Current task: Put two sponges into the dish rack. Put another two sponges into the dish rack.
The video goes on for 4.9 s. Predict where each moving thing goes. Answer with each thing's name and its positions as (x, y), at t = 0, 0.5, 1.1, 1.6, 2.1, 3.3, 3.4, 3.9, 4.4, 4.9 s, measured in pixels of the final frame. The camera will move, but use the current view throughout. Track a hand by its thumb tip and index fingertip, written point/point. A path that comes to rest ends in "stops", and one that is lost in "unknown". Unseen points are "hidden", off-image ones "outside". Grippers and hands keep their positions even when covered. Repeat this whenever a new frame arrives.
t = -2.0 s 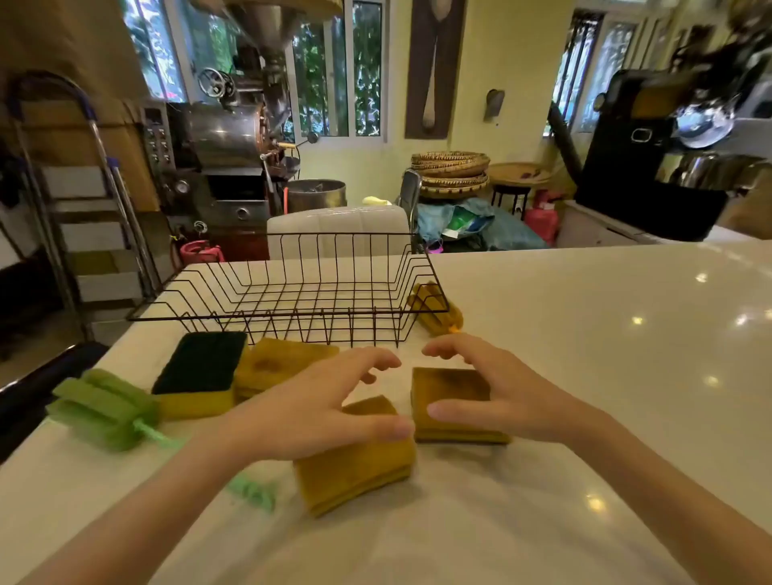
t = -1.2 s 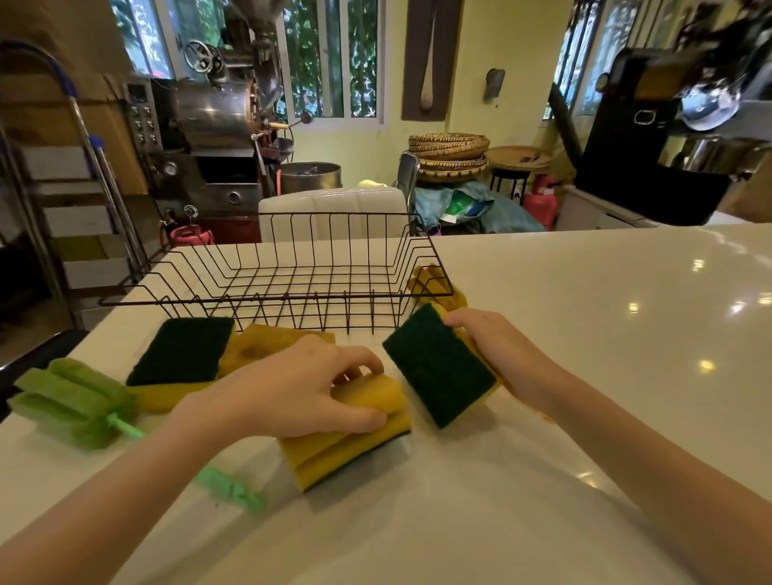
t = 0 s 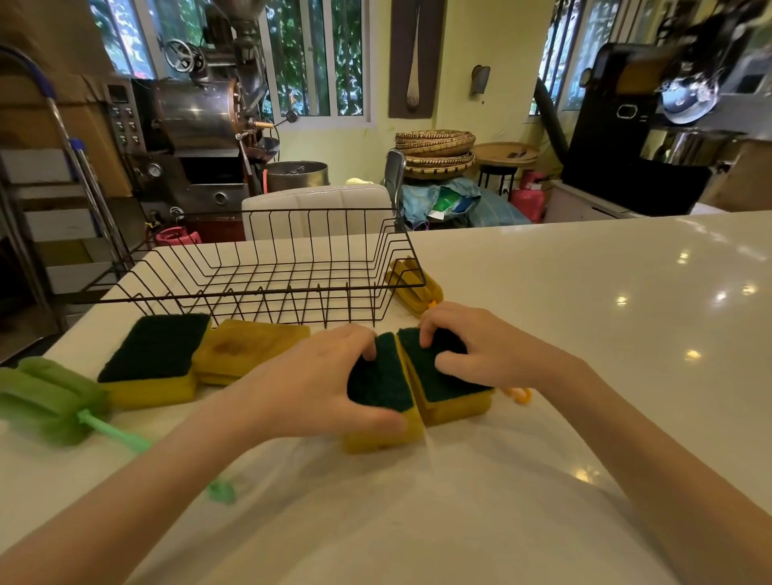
yellow sponge with green scouring pad: (381, 393) (384, 391) (321, 233) (309, 257) (311, 265) (300, 261) stops
yellow sponge with green scouring pad: (444, 374) (443, 374) (399, 224) (352, 234) (349, 256) stops
yellow sponge with dark green scouring pad: (154, 358) (154, 358) (154, 358) (154, 358) (154, 358) (154, 358) (154, 358) (180, 357) (180, 362) (229, 369)
stained yellow sponge with green pad: (250, 351) (250, 351) (250, 351) (250, 351) (250, 351) (250, 351) (250, 351) (252, 352) (278, 344) (310, 363)
left hand: (411, 422)/(387, 359) (391, 421)/(395, 353) (319, 254)/(336, 206) (307, 268)/(324, 238) (309, 274)/(323, 245) (271, 255)/(277, 191) (250, 260)/(245, 183) (231, 380)/(211, 323) (202, 395)/(211, 322) (242, 400)/(234, 353)
right hand: (427, 360)/(415, 347) (438, 405)/(407, 347) (415, 241)/(388, 197) (351, 255)/(341, 221) (346, 272)/(334, 245) (236, 277)/(235, 197) (207, 322)/(212, 218) (234, 402)/(225, 330) (262, 341)/(268, 302) (297, 338)/(330, 347)

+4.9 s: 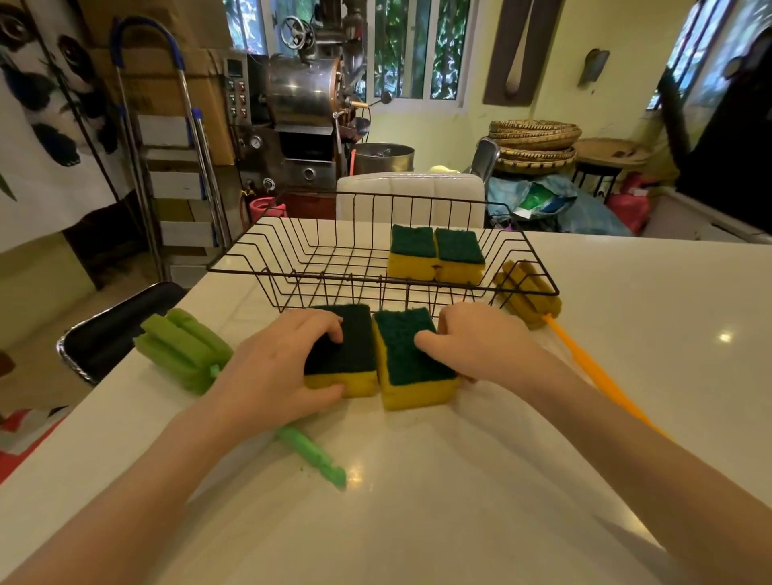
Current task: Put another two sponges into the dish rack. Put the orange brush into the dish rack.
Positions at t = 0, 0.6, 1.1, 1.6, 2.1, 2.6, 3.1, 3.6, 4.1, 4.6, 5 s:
yellow sponge with dark green scouring pad: (340, 350) (340, 351) (322, 304) (328, 223) (316, 249) stops
stained yellow sponge with green pad: (414, 357) (411, 362) (427, 316) (391, 199) (356, 230) (366, 247) stops
orange-handled sponge brush: (567, 341) (567, 341) (567, 341) (567, 341) (567, 341) (567, 341) (567, 341) (567, 341) (567, 341) (579, 360) (602, 340)
left hand: (351, 383)/(350, 335) (353, 386)/(348, 349) (319, 320)/(329, 283) (323, 241)/(342, 198) (316, 260)/(330, 225) (312, 261)/(329, 228) (317, 261)/(329, 234) (378, 244)/(391, 199) (574, 313)/(616, 232) (569, 337)/(583, 337) (597, 335)/(601, 343)
right hand: (408, 331)/(436, 344) (400, 387)/(380, 338) (436, 326)/(393, 284) (397, 212)/(386, 172) (359, 243)/(353, 209) (362, 258)/(352, 227) (353, 262)/(345, 235) (371, 247)/(364, 199) (583, 283)/(590, 222) (587, 388)/(582, 368) (640, 370)/(622, 357)

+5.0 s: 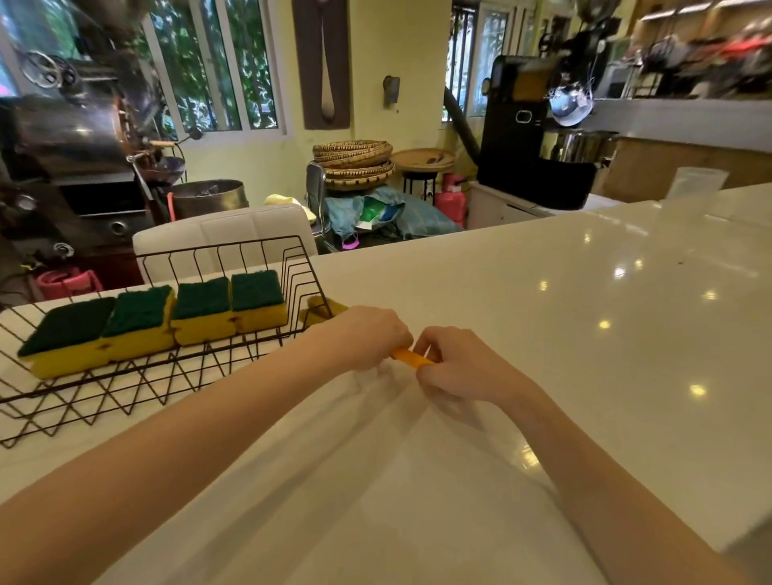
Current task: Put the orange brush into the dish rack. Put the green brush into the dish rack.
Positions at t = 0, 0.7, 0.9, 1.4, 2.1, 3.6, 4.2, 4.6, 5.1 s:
orange-handled sponge brush: (392, 350) (345, 245) (266, 238) (109, 295) (124, 362) (110, 383) stops
green sponge brush: outside outside outside outside outside outside outside (94, 341) (187, 209)
left hand: (388, 345)/(396, 351) (356, 254)/(377, 243) (261, 256)/(285, 210) (64, 321)/(67, 260) (63, 383)/(86, 348) outside outside (25, 319)/(3, 230) (137, 280)/(146, 239)
right hand: (421, 369)/(410, 360) (377, 279)/(379, 275) (319, 270)/(319, 264) (171, 295)/(168, 295) (192, 337)/(176, 356) outside outside (82, 363)/(78, 353) (160, 240)/(154, 231)

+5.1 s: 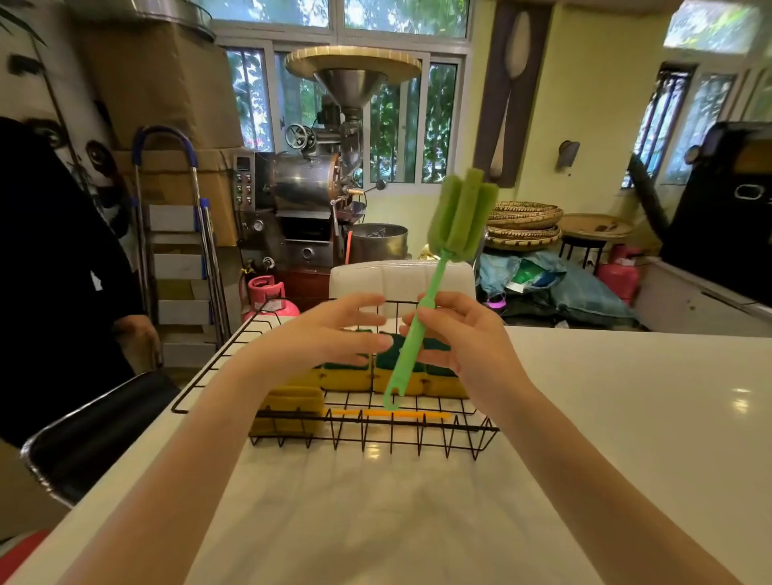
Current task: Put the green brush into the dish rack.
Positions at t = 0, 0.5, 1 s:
green sponge brush: (435, 282) (420, 346) (392, 415)
left hand: (396, 344)/(395, 301) (349, 383)/(369, 371) (316, 418)/(337, 413)
right hand: (417, 310)/(410, 299) (416, 359)/(405, 351) (448, 421)/(423, 388)

